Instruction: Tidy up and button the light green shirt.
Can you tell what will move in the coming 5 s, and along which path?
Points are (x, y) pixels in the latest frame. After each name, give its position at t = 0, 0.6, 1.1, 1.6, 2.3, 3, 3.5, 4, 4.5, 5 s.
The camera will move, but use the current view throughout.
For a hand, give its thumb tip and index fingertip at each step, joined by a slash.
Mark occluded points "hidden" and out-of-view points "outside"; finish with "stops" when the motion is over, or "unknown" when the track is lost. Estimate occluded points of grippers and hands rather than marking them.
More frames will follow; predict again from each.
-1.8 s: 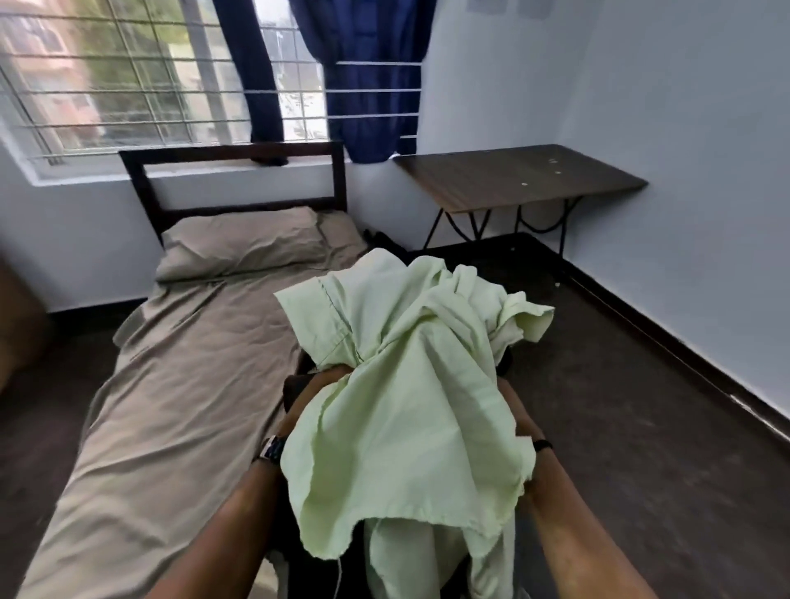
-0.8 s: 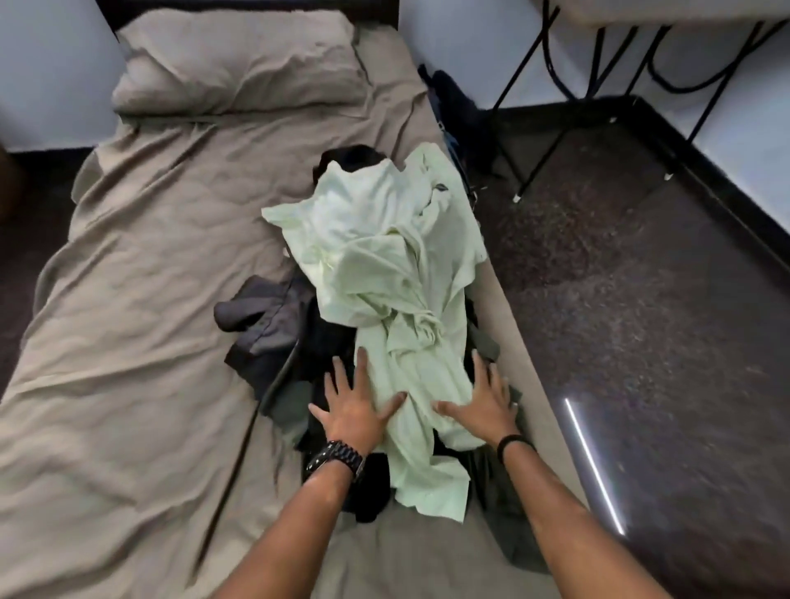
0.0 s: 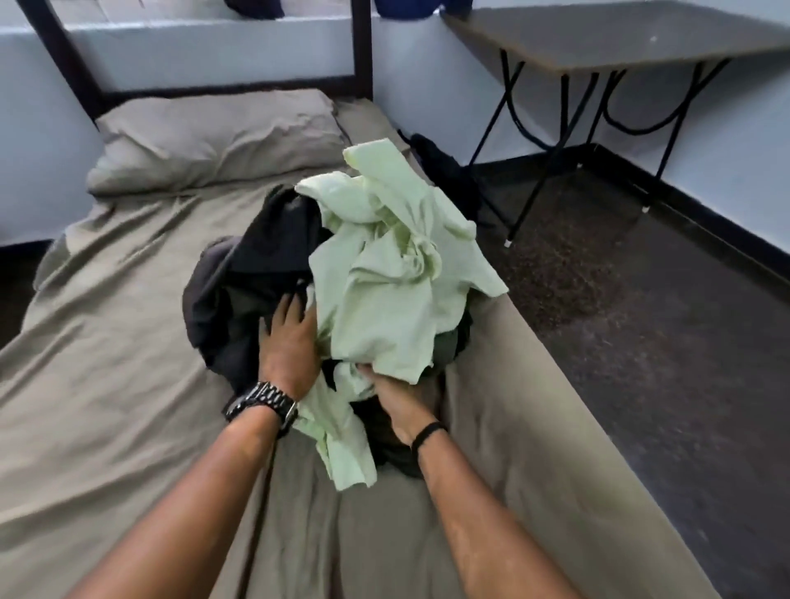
light green shirt: (389, 266) (358, 313) (361, 321) (329, 330) (337, 343) (240, 450) (283, 521) (432, 547) (436, 551) outside
pile of dark clothes: (284, 296) (263, 342) (273, 332) (251, 327) stops
left hand: (313, 342)/(306, 287) (325, 412)/(293, 376) (335, 422)/(303, 377) (289, 311)/(292, 305) (355, 397)/(355, 388) (287, 537)/(243, 551) outside (448, 543)/(440, 473) outside (482, 584)/(522, 566)
right hand: (354, 369)/(356, 363) (369, 448)/(380, 440) (370, 445)/(380, 428) (344, 327)/(392, 282) (414, 466)/(380, 445) (330, 546)/(380, 507) outside outside outside outside

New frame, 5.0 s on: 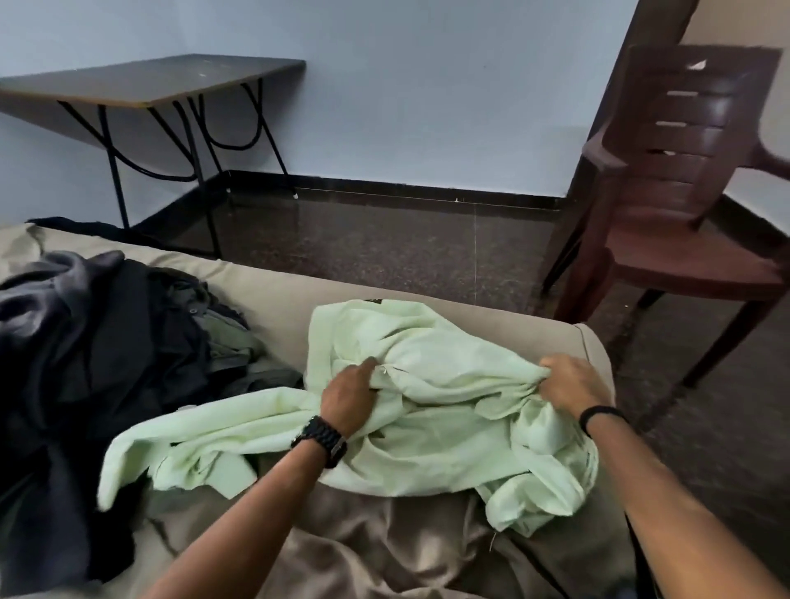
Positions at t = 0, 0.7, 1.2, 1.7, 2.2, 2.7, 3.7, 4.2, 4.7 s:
light green shirt: (413, 414) (455, 425) (436, 444) (428, 447) (455, 431) (546, 303) outside outside outside
left hand: (365, 385)/(374, 358) (463, 340)/(469, 340) (400, 352)/(380, 349) (425, 356)/(404, 360) (462, 309)/(465, 310) (605, 161)/(621, 120) unknown
right hand: (545, 380)/(536, 379) (541, 394)/(524, 409) (450, 438)/(429, 407) (480, 379)/(476, 348) (506, 329)/(508, 288) (731, 83)/(727, 89) unknown

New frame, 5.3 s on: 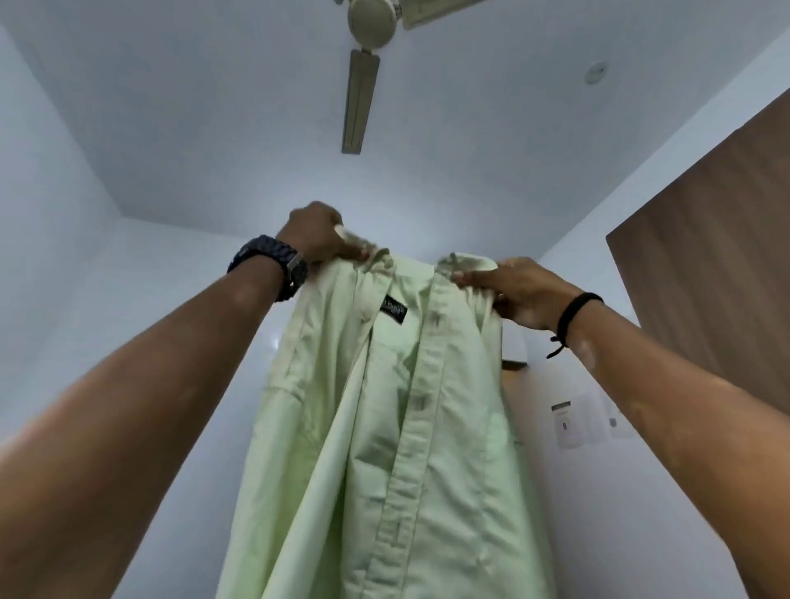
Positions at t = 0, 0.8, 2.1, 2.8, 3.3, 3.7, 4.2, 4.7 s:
light green shirt: (389, 451) outside outside outside outside outside outside outside
left hand: (371, 255)/(345, 246) outside outside outside outside outside outside outside
right hand: (452, 282)/(464, 282) outside outside outside outside outside outside outside

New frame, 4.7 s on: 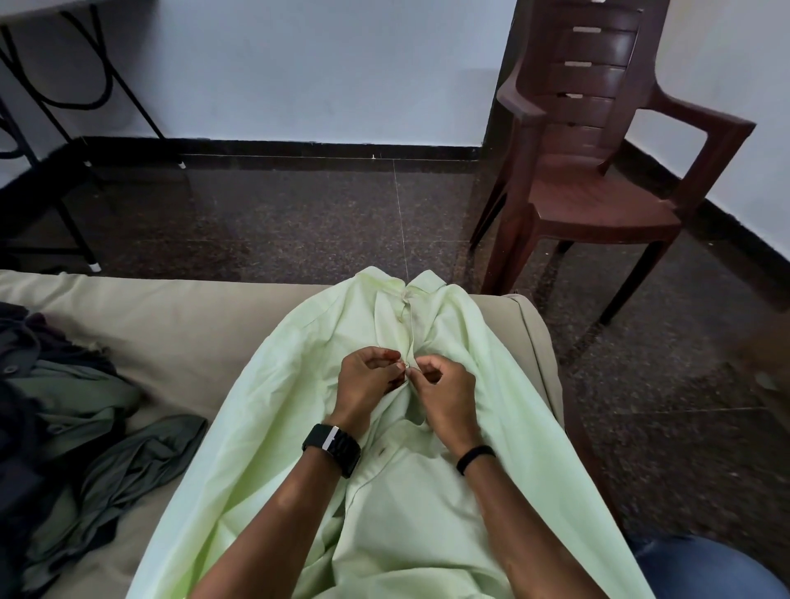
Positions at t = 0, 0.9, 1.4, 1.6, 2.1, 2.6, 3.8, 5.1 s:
light green shirt: (397, 445) (398, 446) (403, 397) (395, 410) (396, 435) (399, 440) (398, 454) (407, 429)
left hand: (402, 368)/(400, 361) (406, 358)/(395, 352) (420, 273)/(423, 265) (409, 313)/(410, 303) (402, 356)/(408, 355) (414, 388)/(412, 384) (413, 402)/(426, 397) (430, 351)/(422, 347)
right hand: (406, 366)/(408, 364) (405, 362)/(409, 366) (429, 276)/(426, 276) (435, 320)/(428, 307) (425, 372)/(431, 370) (441, 379)/(447, 394) (428, 388)/(421, 394) (462, 355)/(469, 359)

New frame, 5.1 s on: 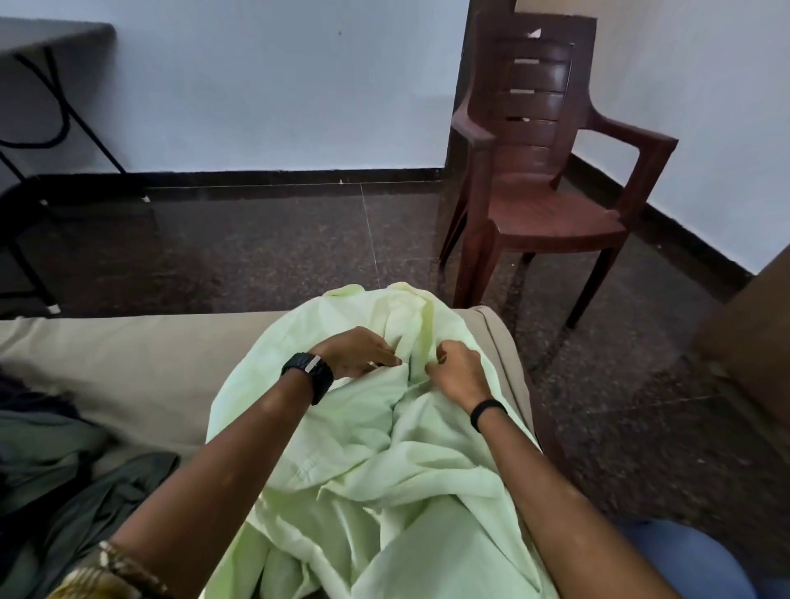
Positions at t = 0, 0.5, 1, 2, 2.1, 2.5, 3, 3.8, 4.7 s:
light green shirt: (383, 445) (385, 452) (382, 467) (387, 466) (388, 464) (380, 461) (385, 472) (380, 492) (389, 502)
left hand: (400, 365)/(392, 362) (407, 341)/(399, 341) (394, 363)/(381, 374) (396, 340)/(384, 340) (391, 337)/(380, 337) (374, 342)/(366, 343) (429, 442)/(426, 403) (418, 456)/(394, 438) (421, 442)/(402, 438)
right hand: (430, 367)/(437, 370) (413, 344)/(415, 335) (437, 376)/(448, 382) (376, 361)/(402, 354) (381, 363)/(399, 356) (415, 401)/(419, 395) (440, 416)/(446, 393) (421, 455)/(431, 423) (426, 448)/(446, 427)

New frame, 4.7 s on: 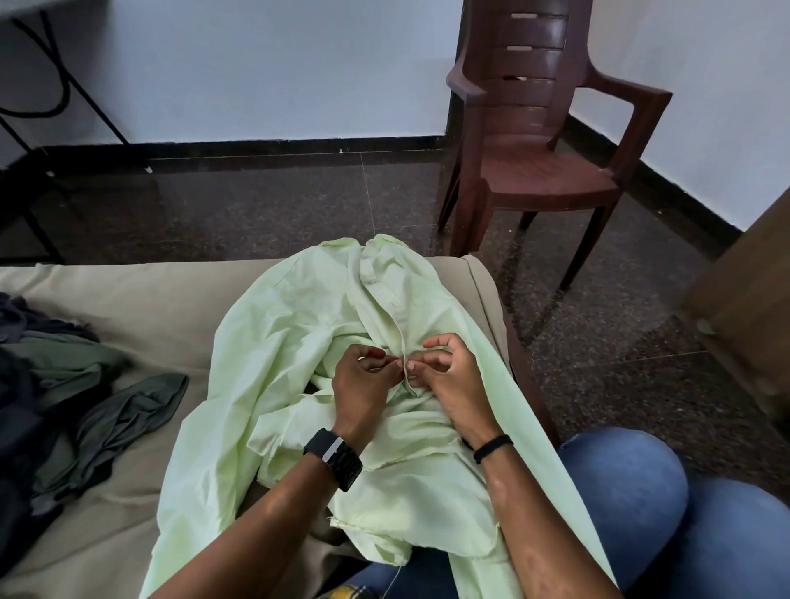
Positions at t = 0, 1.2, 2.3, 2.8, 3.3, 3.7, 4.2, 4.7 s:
light green shirt: (370, 408) (376, 364) (378, 387) (378, 410) (369, 415) (379, 440) (377, 433) (382, 420)
left hand: (400, 360)/(382, 356) (415, 282)/(410, 269) (376, 287)/(363, 292) (362, 325)/(351, 307) (435, 406)/(431, 399) (428, 426)/(424, 425) (428, 430)/(429, 428) (433, 432)/(430, 433)
right hand: (404, 363)/(421, 346) (416, 287)/(432, 281) (395, 318)/(422, 310) (438, 344)/(409, 311) (439, 372)/(419, 338) (441, 414)/(435, 403) (440, 418)/(448, 402) (458, 405)/(458, 398)

